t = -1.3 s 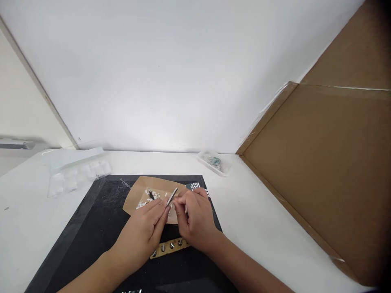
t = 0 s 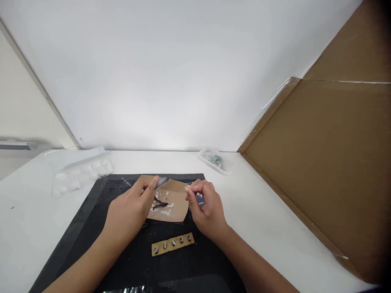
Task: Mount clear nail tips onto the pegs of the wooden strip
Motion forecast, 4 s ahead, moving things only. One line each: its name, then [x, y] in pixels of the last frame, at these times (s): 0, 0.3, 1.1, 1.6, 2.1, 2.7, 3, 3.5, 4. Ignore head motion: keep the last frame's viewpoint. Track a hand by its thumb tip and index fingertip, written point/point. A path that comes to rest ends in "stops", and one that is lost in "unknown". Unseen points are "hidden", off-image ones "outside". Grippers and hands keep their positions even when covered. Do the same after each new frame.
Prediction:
grey metal nail file: [156, 184] [154, 187] [153, 199] [158, 201] [158, 194] [148, 194] stops
clear nail tip: [186, 188] [182, 192] [188, 187] [186, 188] [174, 205] [176, 211] stops
left hand: [150, 194]/[157, 178] [149, 192]/[155, 179] [162, 202]/[165, 190] [164, 223]/[166, 215] [166, 210]/[171, 209] [170, 210]/[180, 204] [175, 214]/[178, 208] [176, 216]/[174, 211] [175, 212]/[176, 209]
right hand: [189, 189]/[189, 194] [185, 193]/[187, 197] [190, 187]/[192, 190] [189, 191]/[192, 196] [180, 210]/[185, 214] [172, 218]/[182, 198] [172, 216]/[177, 201] [168, 221]/[176, 212] [170, 218]/[177, 210]

